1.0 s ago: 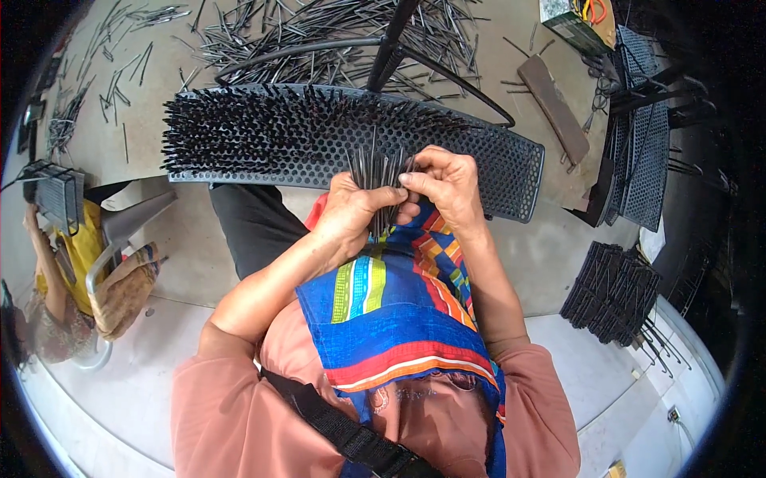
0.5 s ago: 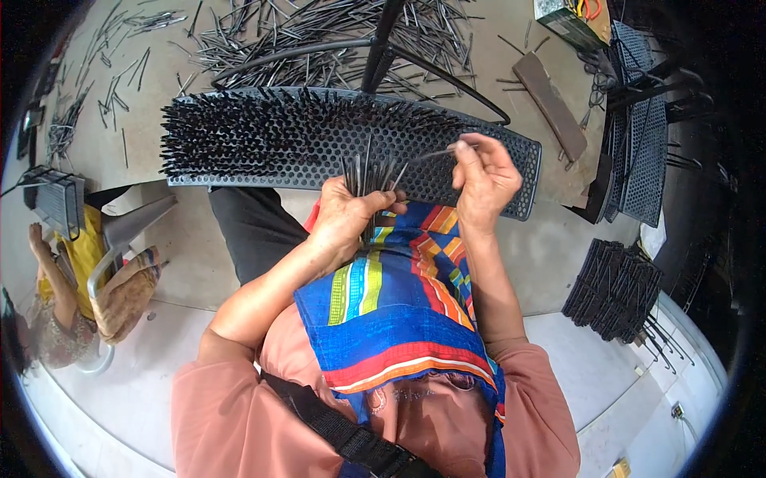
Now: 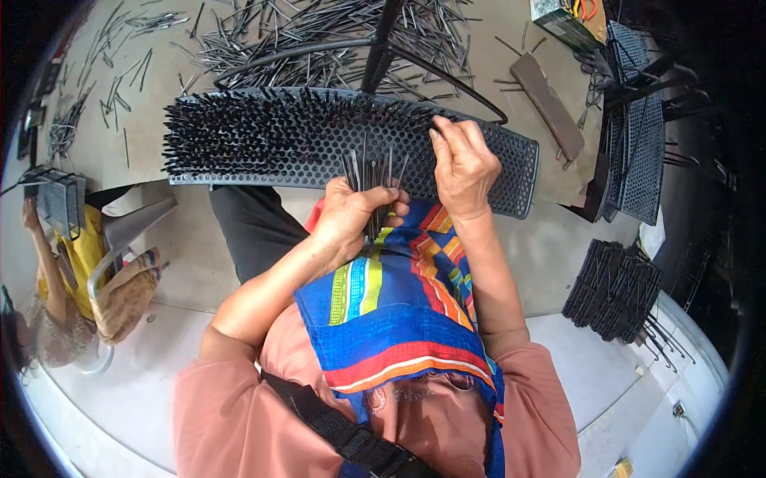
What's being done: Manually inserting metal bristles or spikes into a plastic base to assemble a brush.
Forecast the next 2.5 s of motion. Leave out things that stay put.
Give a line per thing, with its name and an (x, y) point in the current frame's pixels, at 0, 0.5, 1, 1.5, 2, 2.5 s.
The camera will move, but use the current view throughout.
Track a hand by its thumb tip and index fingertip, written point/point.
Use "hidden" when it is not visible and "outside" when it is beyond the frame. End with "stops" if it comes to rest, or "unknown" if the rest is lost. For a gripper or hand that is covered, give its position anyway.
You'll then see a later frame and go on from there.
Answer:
bundle of thin black metal bristles: (375, 191) (373, 199) (348, 201) stops
single black metal bristle: hidden (393, 182) (390, 126) (373, 121) (358, 115) (361, 124)
left hand: (395, 193)/(399, 187) (395, 206)/(396, 198) (366, 195)/(372, 189) stops
right hand: (437, 131)/(442, 121) (400, 172)/(401, 169) (406, 118)/(411, 112) (387, 115)/(390, 110) (373, 120)/(375, 113) (375, 118)/(380, 112)

